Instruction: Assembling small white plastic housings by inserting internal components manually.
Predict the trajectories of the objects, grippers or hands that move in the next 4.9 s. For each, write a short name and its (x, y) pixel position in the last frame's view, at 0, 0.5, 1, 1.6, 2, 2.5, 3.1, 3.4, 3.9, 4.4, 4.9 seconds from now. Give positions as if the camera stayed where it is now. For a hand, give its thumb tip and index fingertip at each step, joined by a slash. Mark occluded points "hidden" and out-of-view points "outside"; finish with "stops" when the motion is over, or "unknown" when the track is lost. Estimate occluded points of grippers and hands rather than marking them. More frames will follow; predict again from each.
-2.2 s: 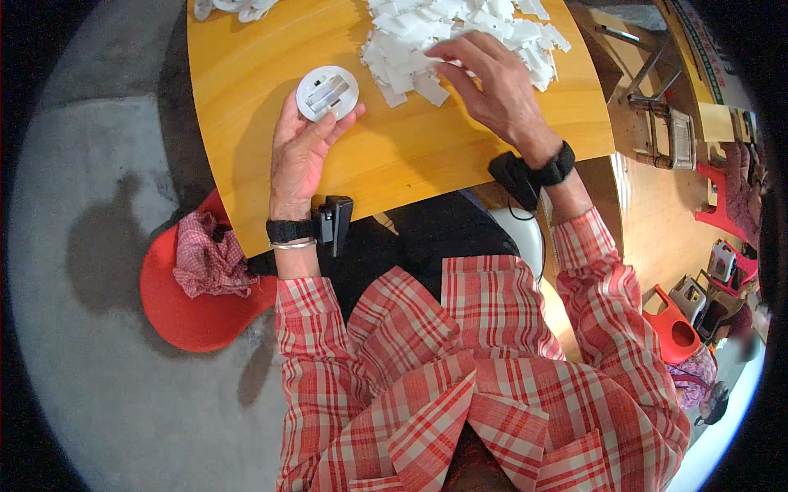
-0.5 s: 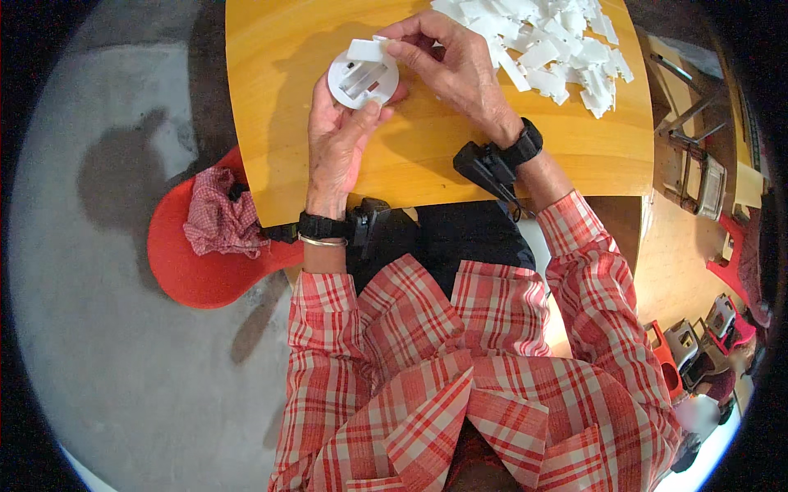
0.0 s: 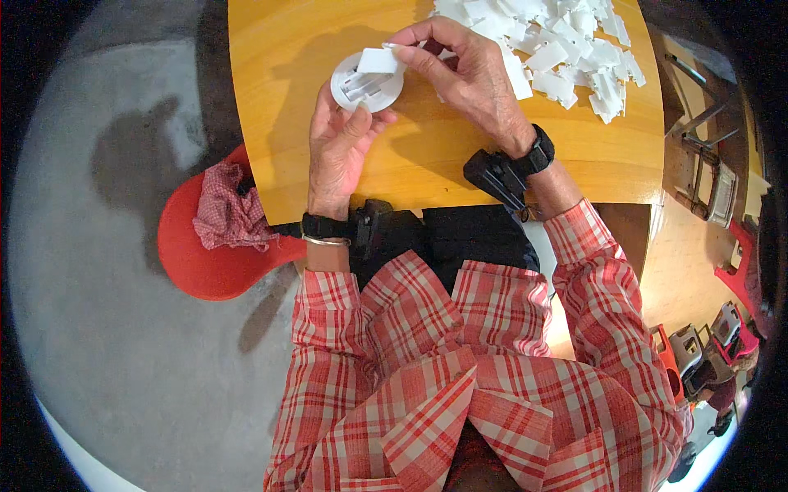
round white plastic housing: (367, 82) (367, 87) (386, 96) (370, 79) (374, 80) (372, 81) (371, 85) (369, 95) (356, 95) (352, 99) (358, 96)
white rectangular battery cover: (377, 60) (377, 99) (375, 91) (372, 79) (370, 78) (370, 80) (369, 86) (369, 98) (356, 97) stops
left hand: (367, 108)/(352, 71) (321, 99)/(341, 78) (352, 101)/(365, 74) (333, 92)/(341, 65) (340, 94)/(344, 68) (339, 94)/(344, 67) (333, 95)/(342, 71) (351, 97)/(343, 78) (341, 98)/(334, 81) (345, 84)/(344, 76) (337, 91)/(351, 81)
right hand: (402, 55)/(400, 43) (394, 87)/(389, 81) (392, 77)/(391, 66) (401, 72)/(401, 61) (399, 73)/(399, 63) (399, 73)/(395, 63) (396, 84)/(389, 69) (387, 93)/(384, 58) (380, 97)/(377, 68) (376, 105)/(373, 72) (379, 94)/(377, 71)

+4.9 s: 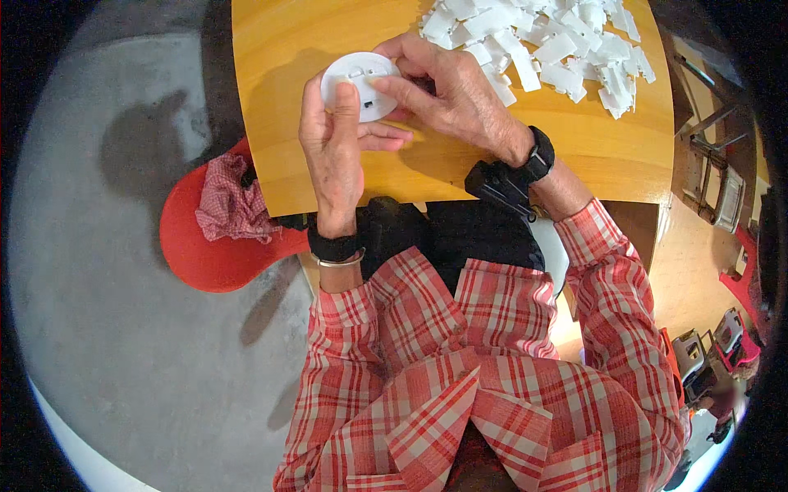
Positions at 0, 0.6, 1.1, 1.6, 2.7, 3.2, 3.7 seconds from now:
round white plastic housing: (361, 86) (356, 91) (363, 83) (422, 50) hidden hidden hidden
white rectangular battery cover: (363, 90) (360, 93) (362, 85) (422, 50) hidden hidden hidden
left hand: (338, 81)/(353, 71) (351, 72)/(353, 71) (336, 77)/(351, 65) (323, 52)/(340, 48) outside outside outside
right hand: (382, 84)/(381, 61) (381, 92)/(377, 66) (387, 80)/(383, 58) (450, 53)/(448, 36) (613, 258)/(609, 260) unknown

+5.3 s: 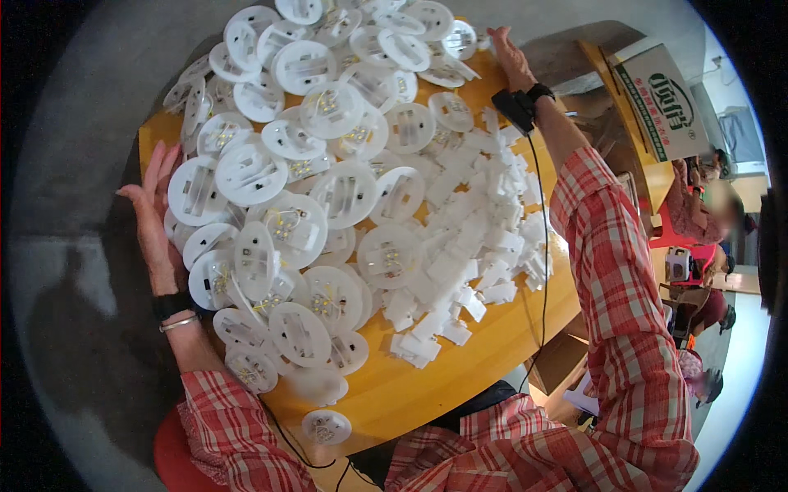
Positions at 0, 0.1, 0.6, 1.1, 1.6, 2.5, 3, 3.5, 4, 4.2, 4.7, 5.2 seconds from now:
pile of round white housings: (308, 184) (282, 201) (289, 198) (287, 220) (274, 229) (274, 237) (283, 243) (321, 351) stops
round white plastic housing: (326, 427) (326, 427) (326, 427) (326, 427) (326, 427) (326, 427) (326, 427) (326, 427) (332, 405) (351, 422) (382, 384) (371, 388)
left hand: (115, 192)/(171, 143) (99, 217)/(138, 169) (108, 200)/(148, 162) (123, 183)/(160, 153) (145, 182)/(159, 157) (98, 211)/(122, 172) (140, 190)/(177, 159) (246, 373)/(219, 355) (317, 364)/(291, 354) (323, 376)/(302, 370) (305, 357)/(320, 323) (299, 357)/(323, 319)
right hand: (494, 50)/(487, 28) (460, 31)/(449, 34) (408, 39)/(412, 40) (343, 74)/(328, 52) (320, 108)/(301, 110) (328, 121)/(311, 111) (423, 244)/(399, 233) (486, 268)/(474, 258) (485, 288)/(481, 281) (475, 293)/(474, 287) (445, 293)/(440, 286) (414, 288)/(401, 274)

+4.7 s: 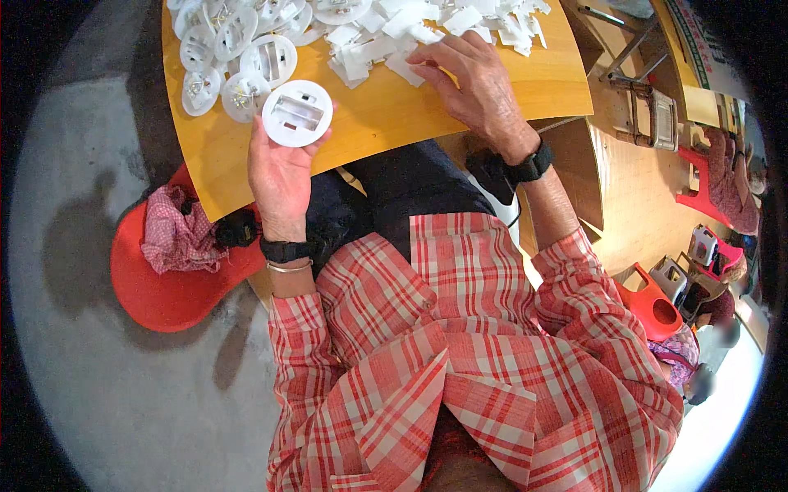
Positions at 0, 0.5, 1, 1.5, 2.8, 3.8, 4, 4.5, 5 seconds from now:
round white plastic housing: (297, 113) (282, 117) (282, 120) (283, 114) (280, 117) (281, 112) (282, 113) (283, 116) (281, 121)
white rectangular battery cover: hidden hidden (380, 34) (384, 43) (326, 103) (304, 98) (304, 99) (301, 102) (302, 107)
left hand: (249, 120)/(280, 94) (244, 120)/(284, 92) (253, 116)/(285, 88) (272, 125)/(292, 88) (270, 122)/(276, 84) (268, 121)/(280, 82) (268, 121)/(279, 84) (269, 123)/(276, 88) (295, 112)/(278, 88)
right hand: (425, 71)/(419, 61) (389, 61)/(372, 42) (399, 47)/(378, 33) (387, 56)/(382, 30) (347, 104)/(334, 86) (327, 88)/(325, 79) (328, 87)/(326, 78) (335, 109)/(320, 87) (324, 98)/(326, 73)

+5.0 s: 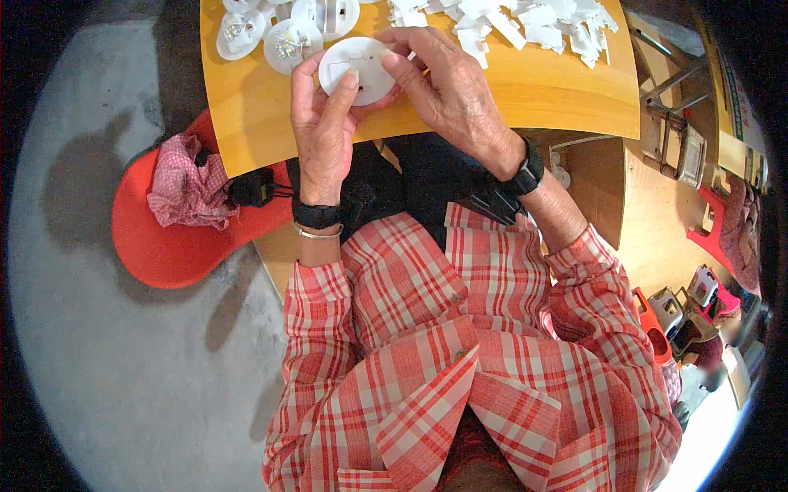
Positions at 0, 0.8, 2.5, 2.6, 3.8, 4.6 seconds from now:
round white plastic housing: (357, 71) (364, 72) (579, 185) (571, 183) hidden hidden
white rectangular battery cover: (358, 70) (365, 72) (579, 184) (571, 182) hidden hidden
round white plastic housing: (293, 46) (293, 46) (283, 50) (279, 55) (310, 60) (318, 61)
left hand: (350, 74)/(334, 46) (360, 73)/(351, 47) (294, 61)/(258, 43) (279, 70)/(256, 49) (258, 83)/(292, 48) (270, 77)/(303, 44)
right hand: (386, 65)/(390, 41) (370, 56)/(387, 53) (587, 184)/(574, 187) (579, 185)/(567, 188) (486, 59)/(495, 47) (413, 38)/(425, 33)

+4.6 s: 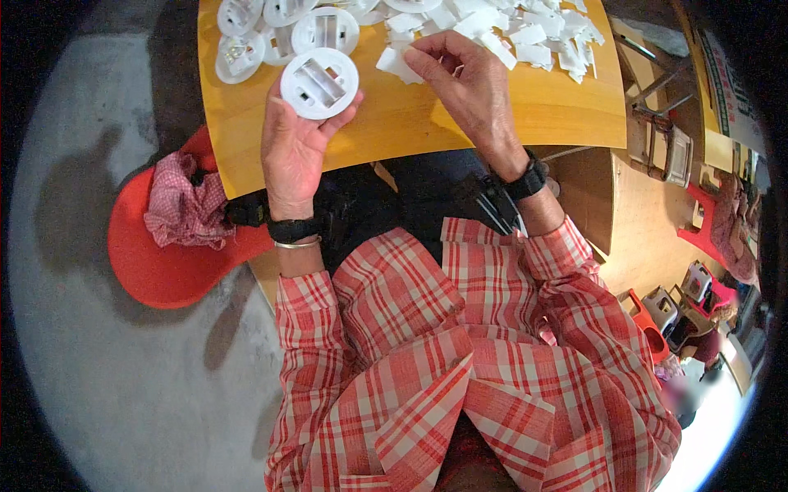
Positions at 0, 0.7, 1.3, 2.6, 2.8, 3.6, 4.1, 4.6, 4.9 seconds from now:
round white plastic housing: (319, 84) (324, 82) (327, 81) (324, 83) (323, 82) (324, 82) (325, 84) (326, 81) (336, 95)
white rectangular battery cover: (401, 64) (325, 80) (330, 79) (327, 79) (326, 79) (327, 80) (325, 81) (324, 80) (336, 95)
left hand: (273, 99)/(302, 66) (288, 103)/(298, 66) (291, 102)/(300, 67) (292, 101)/(301, 65) (291, 102)/(303, 66) (294, 105)/(298, 69) (296, 107)/(294, 71) (298, 107)/(293, 70) (306, 96)/(307, 68)
right hand: (407, 61)/(418, 55) (343, 73)/(355, 67) (344, 72)/(351, 61) (345, 72)/(354, 67) (346, 73)/(353, 66) (343, 73)/(349, 64) (353, 86)/(341, 69) (347, 86)/(344, 55) (349, 76)/(343, 54)

